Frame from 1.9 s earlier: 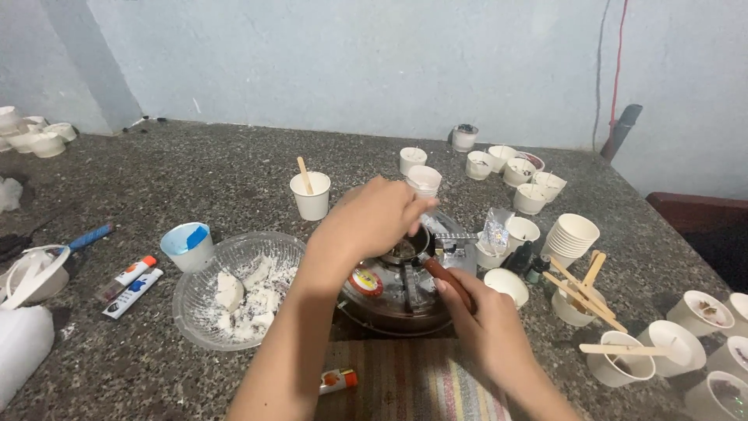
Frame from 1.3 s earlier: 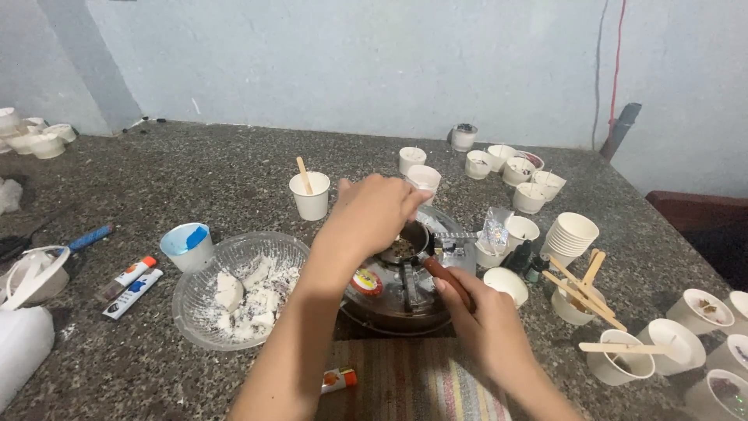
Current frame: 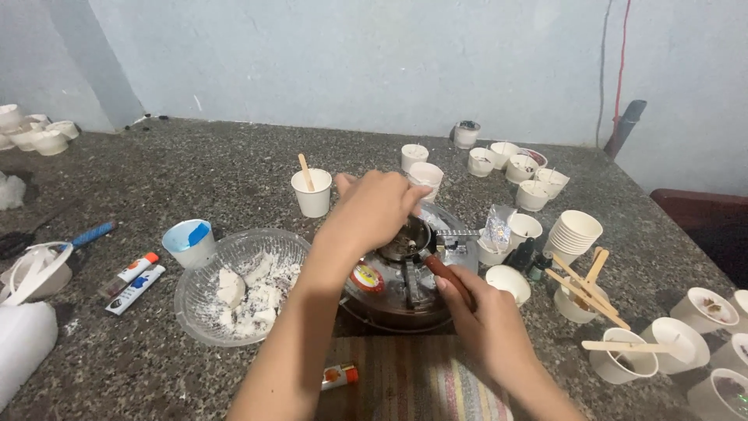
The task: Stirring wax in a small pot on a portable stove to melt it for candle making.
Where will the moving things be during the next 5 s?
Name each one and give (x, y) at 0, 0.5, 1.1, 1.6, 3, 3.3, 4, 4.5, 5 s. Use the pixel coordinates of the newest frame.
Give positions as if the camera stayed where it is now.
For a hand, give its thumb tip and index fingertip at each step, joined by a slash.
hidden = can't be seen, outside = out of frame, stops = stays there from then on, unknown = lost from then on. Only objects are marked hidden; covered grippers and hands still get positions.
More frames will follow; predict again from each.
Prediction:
left hand: (429, 187)/(415, 223) (442, 192)/(423, 228) (428, 180)/(396, 217) (435, 180)/(402, 216) (437, 190)/(414, 224) (425, 191)/(396, 225) (438, 195)/(412, 221) (425, 185)/(395, 218) (427, 178)/(396, 215)
right hand: (442, 283)/(436, 290) (444, 285)/(438, 288) (442, 285)/(426, 262) (443, 285)/(429, 268) (440, 286)/(433, 282) (441, 287)/(430, 270) (442, 287)/(429, 264) stops

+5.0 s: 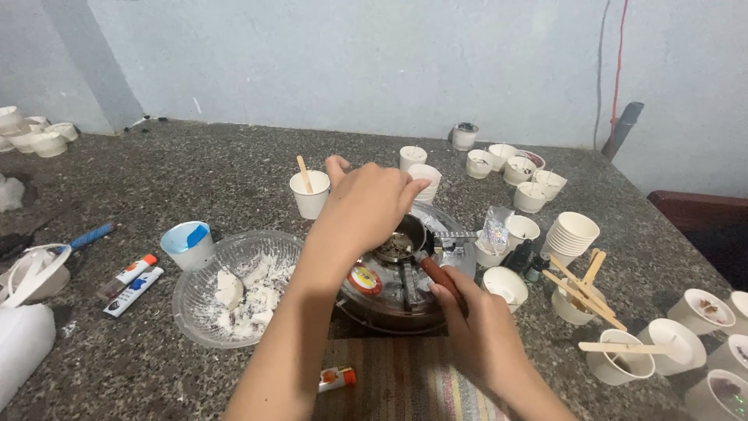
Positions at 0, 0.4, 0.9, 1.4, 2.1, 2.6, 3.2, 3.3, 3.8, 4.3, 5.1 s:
left hand: (425, 179)/(394, 216) (429, 175)/(399, 212) (422, 178)/(393, 212) (426, 179)/(399, 216) (431, 182)/(399, 217) (428, 185)/(398, 218) (438, 194)/(410, 234) (441, 192)/(414, 230) (437, 190)/(401, 226) (428, 179)/(397, 214) (425, 180)/(393, 217)

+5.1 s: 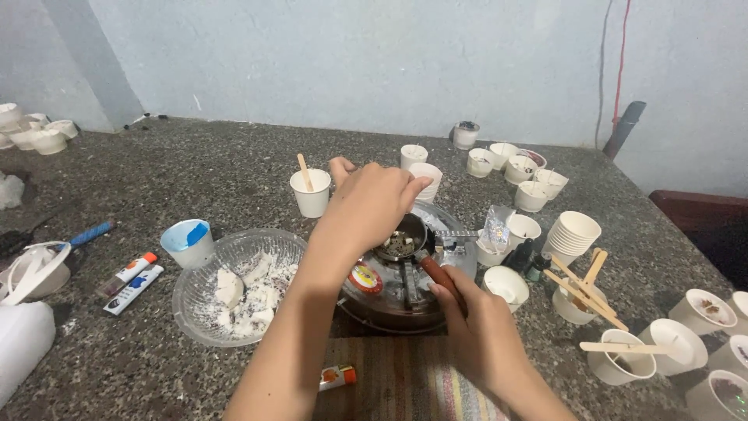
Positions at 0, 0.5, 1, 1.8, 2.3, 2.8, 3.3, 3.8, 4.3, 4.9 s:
small metal pot with wooden handle: (409, 241) (410, 241) (411, 241) (410, 241) (410, 241) (425, 236) (423, 237) (420, 233) (415, 239) (420, 249)
left hand: (426, 178)/(394, 215) (429, 181)/(403, 214) (428, 184)/(402, 217) (433, 183)/(406, 219) (430, 184)/(407, 221) (435, 189)/(436, 201) (439, 190)/(427, 226) (429, 175)/(410, 213) (422, 181)/(405, 208) (437, 197)/(436, 220)
right hand: (437, 288)/(425, 265) (438, 288)/(424, 263) (438, 288)/(425, 264) (438, 287)/(427, 263) (439, 287)/(428, 268) (450, 274)/(439, 261) (451, 274)/(444, 260) (454, 273)/(450, 254) (443, 278)/(434, 259) (442, 279)/(433, 270)

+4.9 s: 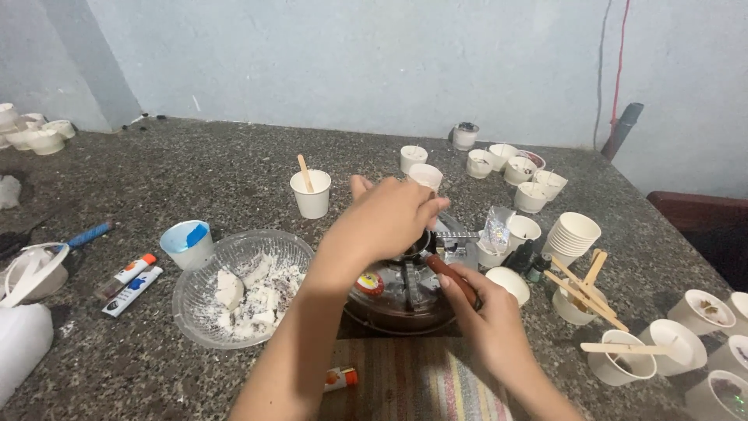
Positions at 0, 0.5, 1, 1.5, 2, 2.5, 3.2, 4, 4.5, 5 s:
left hand: (438, 198)/(437, 220) (428, 189)/(410, 217) (440, 193)/(434, 207) (446, 199)/(446, 222) (436, 194)/(418, 217) (432, 187)/(411, 213) (431, 189)/(410, 213) (437, 200)/(415, 220) (452, 204)/(428, 230) (443, 197)/(420, 218)

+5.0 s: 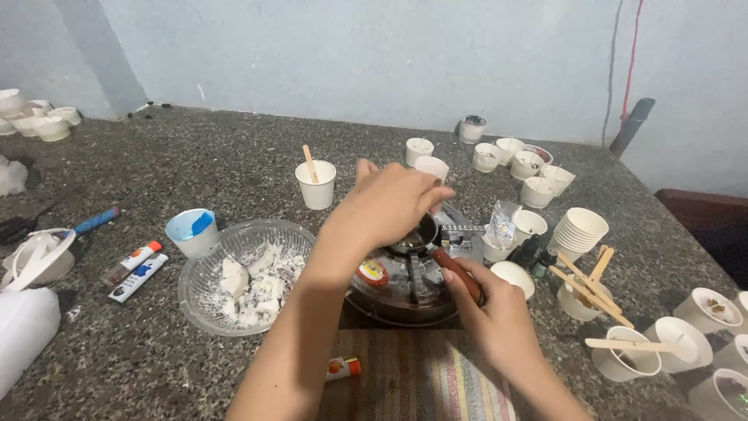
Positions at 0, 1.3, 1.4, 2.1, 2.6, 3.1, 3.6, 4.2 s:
small metal pot with wooden handle: (422, 239) (417, 237) (417, 237) (421, 242) (425, 242) (432, 248) (435, 253) (429, 244)
left hand: (449, 189)/(426, 211) (449, 192)/(425, 212) (439, 198)/(407, 213) (450, 193)/(433, 212) (441, 194)/(422, 213) (456, 202)/(439, 219) (461, 197)/(451, 214) (436, 193)/(446, 210)
right hand: (448, 273)/(439, 265) (446, 272)/(436, 265) (446, 272)/(433, 271) (446, 274)/(436, 273) (445, 274)/(438, 276) (447, 275)/(440, 281) (446, 275)/(437, 272) (445, 275)/(437, 269)

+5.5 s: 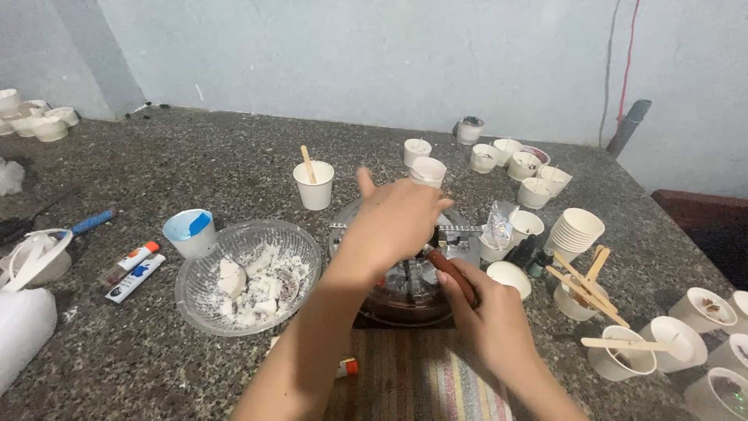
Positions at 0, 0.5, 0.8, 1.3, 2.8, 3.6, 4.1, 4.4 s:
left hand: (437, 207)/(435, 219) (439, 212)/(436, 252) (413, 216)/(440, 230) (464, 195)/(439, 245) (459, 190)/(436, 224) (419, 195)/(440, 198) (455, 189)/(432, 228) (422, 196)/(434, 204)

